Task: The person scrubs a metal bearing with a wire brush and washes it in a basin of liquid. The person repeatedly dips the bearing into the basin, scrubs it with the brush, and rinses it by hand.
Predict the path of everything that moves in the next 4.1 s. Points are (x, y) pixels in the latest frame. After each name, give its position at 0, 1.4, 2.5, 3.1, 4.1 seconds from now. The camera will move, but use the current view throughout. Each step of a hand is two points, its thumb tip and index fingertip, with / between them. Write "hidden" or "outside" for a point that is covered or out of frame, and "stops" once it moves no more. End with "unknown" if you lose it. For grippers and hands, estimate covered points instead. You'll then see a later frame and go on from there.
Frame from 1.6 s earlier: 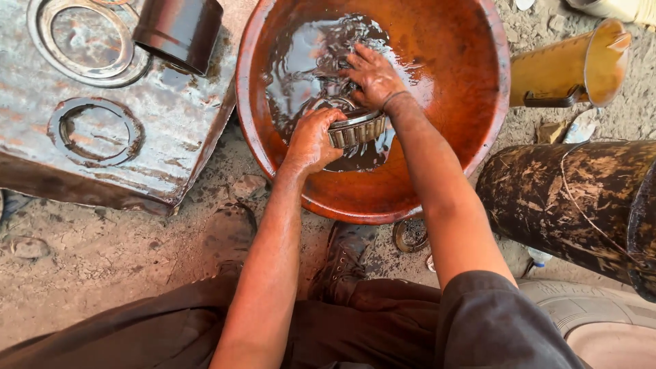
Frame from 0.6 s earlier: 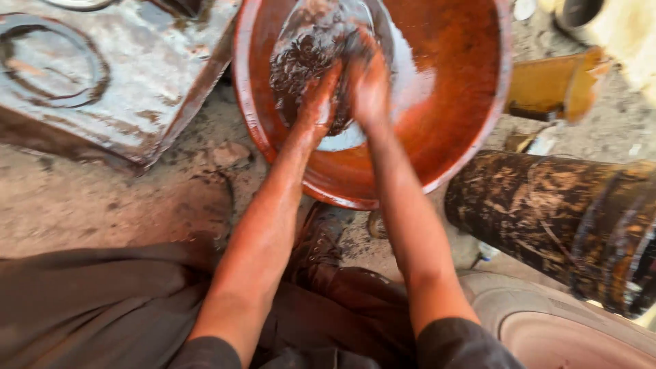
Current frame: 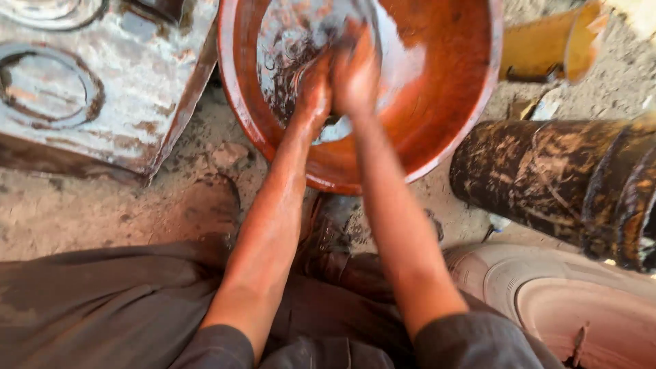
tapered roller bearing: (333, 67) (346, 83) (327, 68) (323, 61) (328, 68)
dark rag-like scrubber: (346, 39) hidden (365, 26) (292, 63) (385, 59)
left hand: (320, 56)/(331, 45) (338, 46)/(333, 41) (272, 43)/(291, 36) (260, 43)/(283, 36) (294, 38)/(292, 30)
right hand: (348, 40)/(352, 8) (338, 61)/(349, 60) (380, 53)/(372, 29) (331, 99)/(300, 82) (375, 55)/(377, 44)

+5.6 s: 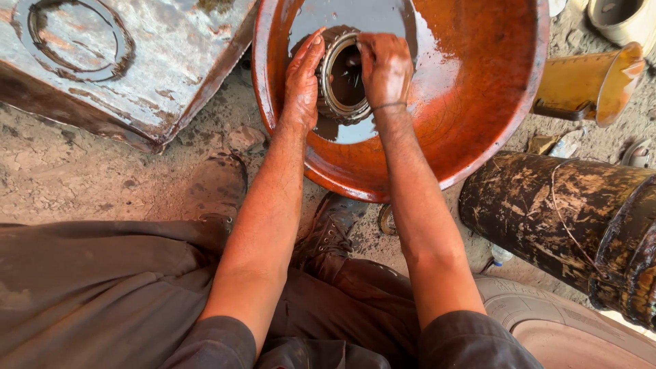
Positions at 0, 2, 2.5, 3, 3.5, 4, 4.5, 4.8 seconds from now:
dark rag-like scrubber: (358, 59) hidden (369, 68) (364, 97) (371, 105) (333, 115) (397, 90) (419, 55)
left hand: (315, 46)/(320, 32) (303, 51)/(307, 37) (309, 57)/(313, 36) (311, 56)/(310, 39) (313, 60)/(316, 42) (311, 59)/(319, 46) (307, 61)/(312, 44) (297, 52)/(304, 43)

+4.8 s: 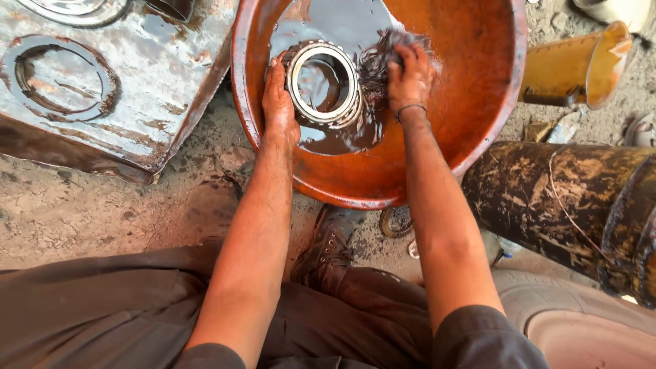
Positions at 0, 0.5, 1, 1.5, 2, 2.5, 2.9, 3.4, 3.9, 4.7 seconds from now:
tapered roller bearing: (321, 82) (326, 75) (333, 94) (326, 80) (333, 85) (311, 66) (318, 76) (369, 91) (351, 69) (366, 94)
dark rag-like scrubber: (398, 56) (387, 37) (344, 83) (327, 54) (388, 32) (377, 84) (357, 55) (393, 37) (374, 79) (356, 57)
left hand: (276, 63)/(283, 54) (276, 53)/(294, 43) (319, 67)/(342, 72) (315, 61)/(331, 60) (318, 60)/(336, 78) (293, 77)/(297, 80) (305, 78)/(306, 82) (363, 118)/(355, 92) (356, 106)/(345, 79) (372, 125)/(364, 109)
right hand: (384, 72)/(390, 56) (379, 54)/(382, 25) (351, 97)/(354, 66) (325, 73)/(331, 48) (365, 50)/(382, 22) (386, 86)/(377, 85) (351, 50)/(361, 29) (372, 57)/(386, 29) (378, 80)/(370, 65) (370, 63)/(364, 59)

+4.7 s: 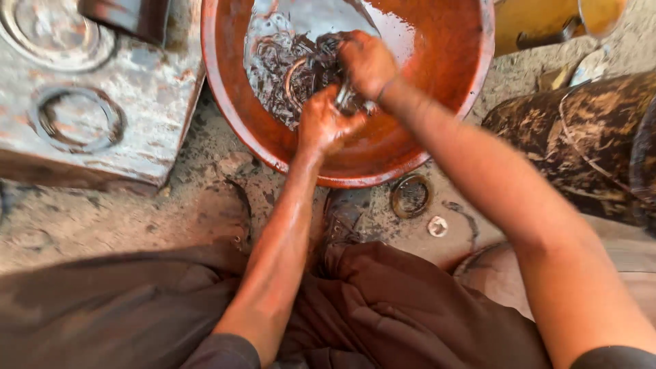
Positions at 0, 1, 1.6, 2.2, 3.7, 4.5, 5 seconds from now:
tapered roller bearing: (348, 84) (312, 78) (382, 98) (489, 205) (424, 213) (422, 214) (413, 218)
dark rag-like scrubber: (333, 51) (367, 106) stops
left hand: (362, 113)/(351, 99) (284, 80)/(288, 83) (371, 71)/(369, 85) (467, 206)/(455, 197) (413, 204)/(404, 199) (411, 214)/(402, 206) (403, 208)/(395, 201)
right hand: (344, 53)/(342, 51) (358, 76)/(364, 62) (408, 84)/(404, 70) (492, 230)/(492, 225) (441, 245)/(425, 225) (442, 243)/(424, 225) (430, 241)/(413, 228)

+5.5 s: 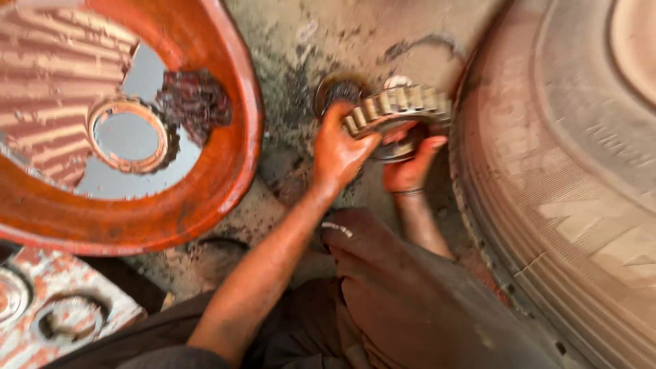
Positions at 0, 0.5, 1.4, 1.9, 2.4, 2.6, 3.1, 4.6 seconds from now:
tapered roller bearing: (398, 121) (371, 122) (361, 129) (349, 133) (373, 152) (406, 120) (348, 136) (358, 124)
left hand: (368, 140)/(357, 124) (359, 138)/(352, 138) (356, 141)/(344, 142) (348, 140)/(347, 144) (365, 152)/(356, 160) (372, 137)/(365, 129) (346, 149)/(342, 119) (364, 133)/(360, 133)
right hand: (440, 138)/(410, 128) (419, 128)/(386, 130) (405, 132)/(378, 138) (391, 127)/(374, 131) (398, 133)/(384, 141) (418, 146)/(419, 146) (368, 173)/(384, 143) (409, 126)/(383, 130)

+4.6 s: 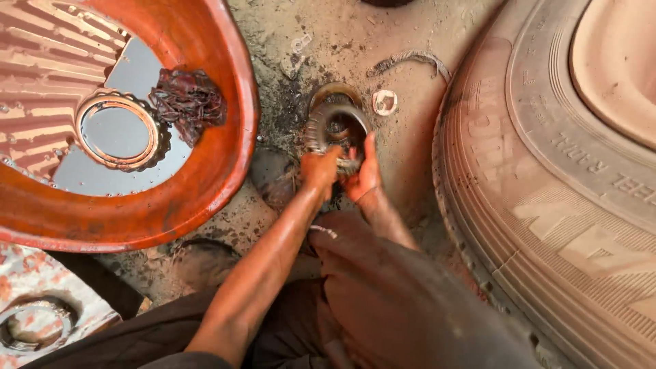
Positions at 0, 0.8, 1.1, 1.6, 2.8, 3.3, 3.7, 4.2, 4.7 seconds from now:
tapered roller bearing: (338, 136) (351, 144) (392, 136) (346, 133) (7, 282) (24, 251) (64, 203) (79, 175) (112, 155)
dark rag-like scrubber: (189, 103) (189, 103) (189, 103) (189, 103) hidden (175, 127) (99, 71) (96, 69) (80, 154)
left hand: (344, 145)/(340, 145) (343, 154)/(342, 158) (357, 157)/(350, 153) (350, 190)/(335, 164) outside/(17, 248) outside/(32, 209) outside/(72, 179) (120, 187)/(89, 165) (152, 163)/(124, 147)
right hand: (386, 138)/(362, 142) (388, 146)/(367, 152) (408, 155)/(393, 156) (371, 146)/(337, 141) (17, 285)/outside (150, 125)/(139, 111) (116, 96)/(84, 92) (112, 98)/(80, 97) (105, 171)/(63, 192)

